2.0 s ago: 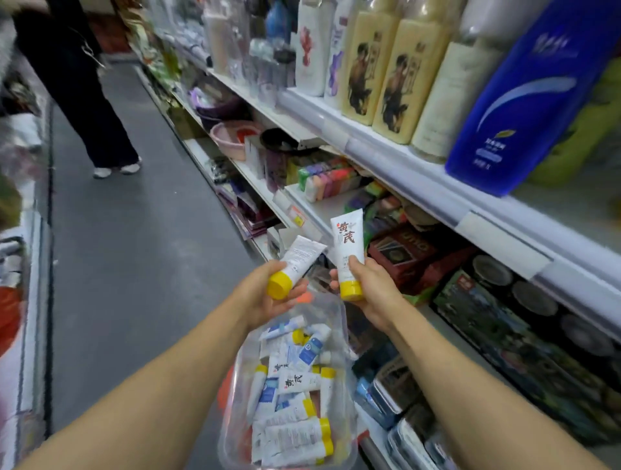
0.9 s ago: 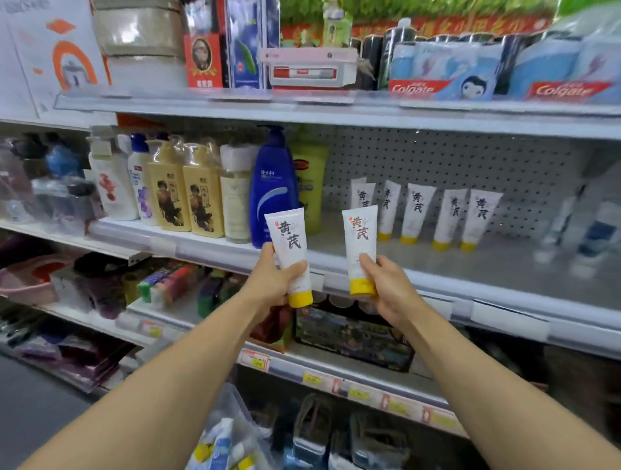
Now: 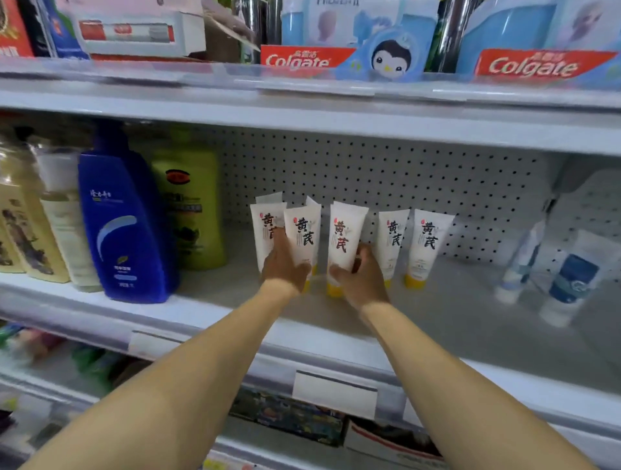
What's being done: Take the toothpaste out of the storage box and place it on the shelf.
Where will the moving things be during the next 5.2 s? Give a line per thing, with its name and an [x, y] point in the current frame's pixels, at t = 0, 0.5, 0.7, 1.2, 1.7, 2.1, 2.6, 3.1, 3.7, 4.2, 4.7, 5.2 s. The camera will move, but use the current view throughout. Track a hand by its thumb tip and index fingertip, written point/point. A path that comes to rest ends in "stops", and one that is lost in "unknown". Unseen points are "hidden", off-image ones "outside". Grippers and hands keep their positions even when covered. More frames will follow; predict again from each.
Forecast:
left hand: [308, 263]/[284, 228] [306, 267]/[289, 246] [291, 279]/[275, 258] [116, 372]/[111, 342] outside outside outside outside outside outside outside outside
right hand: [331, 266]/[343, 249] [330, 277]/[346, 259] [332, 302]/[355, 276] [169, 402]/[202, 335] outside outside outside outside outside outside outside outside/[66, 447]

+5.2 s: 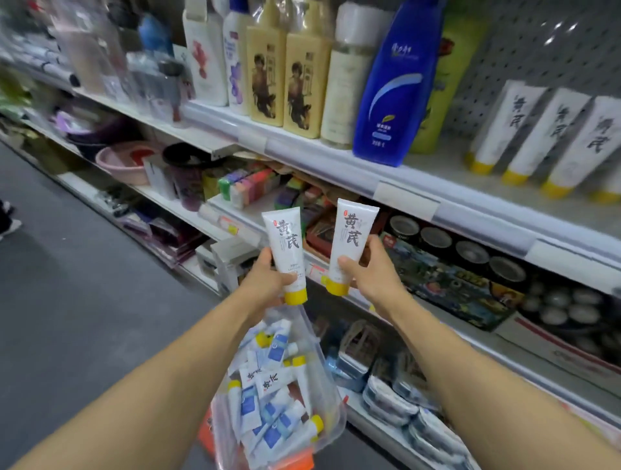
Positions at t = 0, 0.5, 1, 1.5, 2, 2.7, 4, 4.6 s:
white tube with yellow cap: [287, 255] [425, 189] [615, 167] outside outside stops
white tube with yellow cap: [349, 246] [544, 204] outside outside outside outside stops
left hand: [294, 276]/[287, 251] [425, 216]/[420, 176] [606, 196]/[602, 155] outside [620, 184]/[609, 155] [565, 194]/[557, 167] [234, 362]/[225, 342] [249, 392]/[238, 380]
right hand: [340, 257]/[351, 241] [513, 214]/[535, 194] outside outside outside outside [293, 357]/[297, 323] [293, 365]/[282, 346]

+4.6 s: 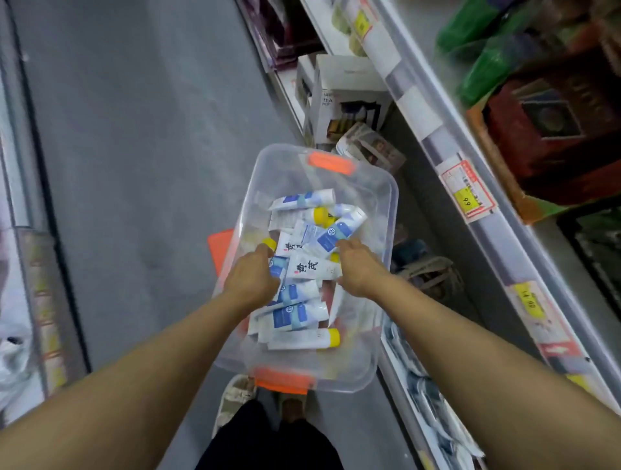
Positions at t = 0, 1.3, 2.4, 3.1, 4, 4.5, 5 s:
white tube with yellow cap: [314, 267] [287, 219] outside hidden hidden hidden hidden
white tube with yellow cap: [337, 298] [338, 254] outside hidden hidden hidden hidden
left hand: [272, 274]/[268, 252] [280, 204]/[275, 209] [475, 18]/outside unknown
right hand: [340, 276]/[338, 244] [345, 254]/[352, 238] outside unknown

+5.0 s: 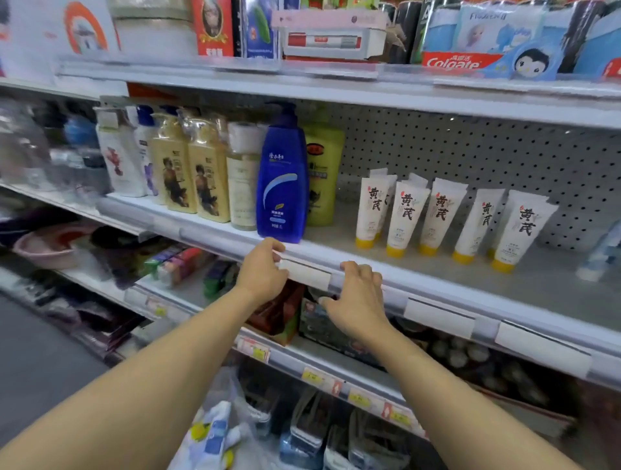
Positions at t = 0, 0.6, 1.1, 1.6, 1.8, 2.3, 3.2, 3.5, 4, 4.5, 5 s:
white and blue tube: hidden hidden outside outside outside outside [176, 459] [166, 444] [151, 399] [153, 360] [250, 315]
white and blue tube: outside outside outside outside outside outside outside outside [211, 384] [237, 330] [340, 303]
left hand: [286, 270]/[281, 251] [158, 427]/[154, 398] outside outside outside outside [166, 457]/outside [165, 447]/[165, 455] [157, 412]/[157, 408] [164, 388]/[158, 364] [260, 347]/[249, 315]
right hand: [321, 293]/[340, 262] [200, 431]/[220, 381] outside/[213, 441] outside/[224, 462] outside/[226, 463] outside/[227, 465] outside outside [213, 399]/[206, 396] [228, 356]/[237, 320] [326, 322]/[339, 290]

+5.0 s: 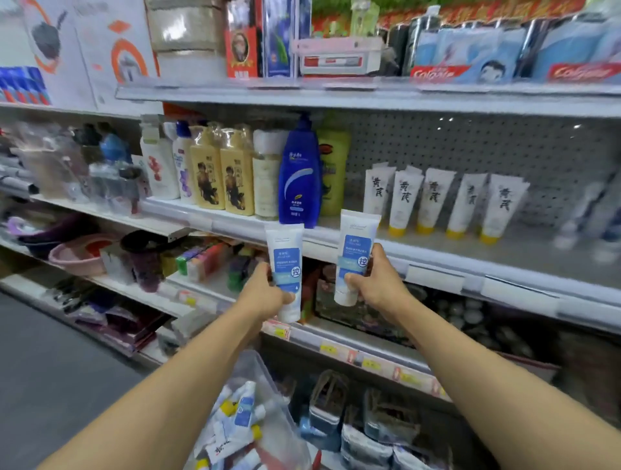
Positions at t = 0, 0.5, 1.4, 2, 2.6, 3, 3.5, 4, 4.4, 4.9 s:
white and blue tube: [286, 270] [420, 236] [555, 210] [550, 210] [550, 211] [550, 211] [550, 211] hidden hidden hidden
white and blue tube: [355, 257] [498, 234] [618, 221] outside outside outside outside hidden hidden hidden
left hand: [295, 296]/[284, 273] [421, 261]/[414, 236] [554, 231]/[543, 217] [543, 233]/[530, 217] [543, 248]/[526, 227] [536, 241]/[517, 220] [398, 250]/[383, 229] [234, 358]/[221, 343] [180, 442]/[167, 428] [205, 449]/[195, 441]
right hand: [345, 274]/[353, 252] [478, 251]/[491, 232] [599, 236]/[603, 224] [605, 238]/outside outside [590, 265]/[618, 250] [434, 276]/[446, 244] [284, 368]/[289, 330] [247, 423]/[249, 387] [252, 426]/[246, 402]

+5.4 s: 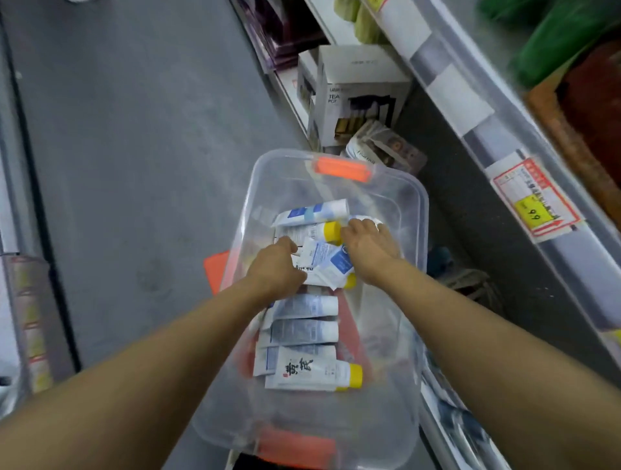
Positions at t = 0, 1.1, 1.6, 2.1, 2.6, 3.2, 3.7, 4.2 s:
white and blue tube: [342, 258] [403, 207] [393, 204] [405, 205] [466, 179] hidden hidden hidden
white and blue tube: [315, 254] [342, 263] [328, 261] [346, 253] [321, 223] hidden hidden hidden
left hand: [302, 271]/[293, 247] [339, 252]/[322, 256] [310, 256]/[287, 240] [329, 248]/[324, 244] [308, 161]/[329, 179] unknown
right hand: [357, 252]/[346, 231] [401, 231]/[421, 216] [388, 227]/[407, 215] [399, 227]/[418, 216] [456, 218]/[474, 204] unknown

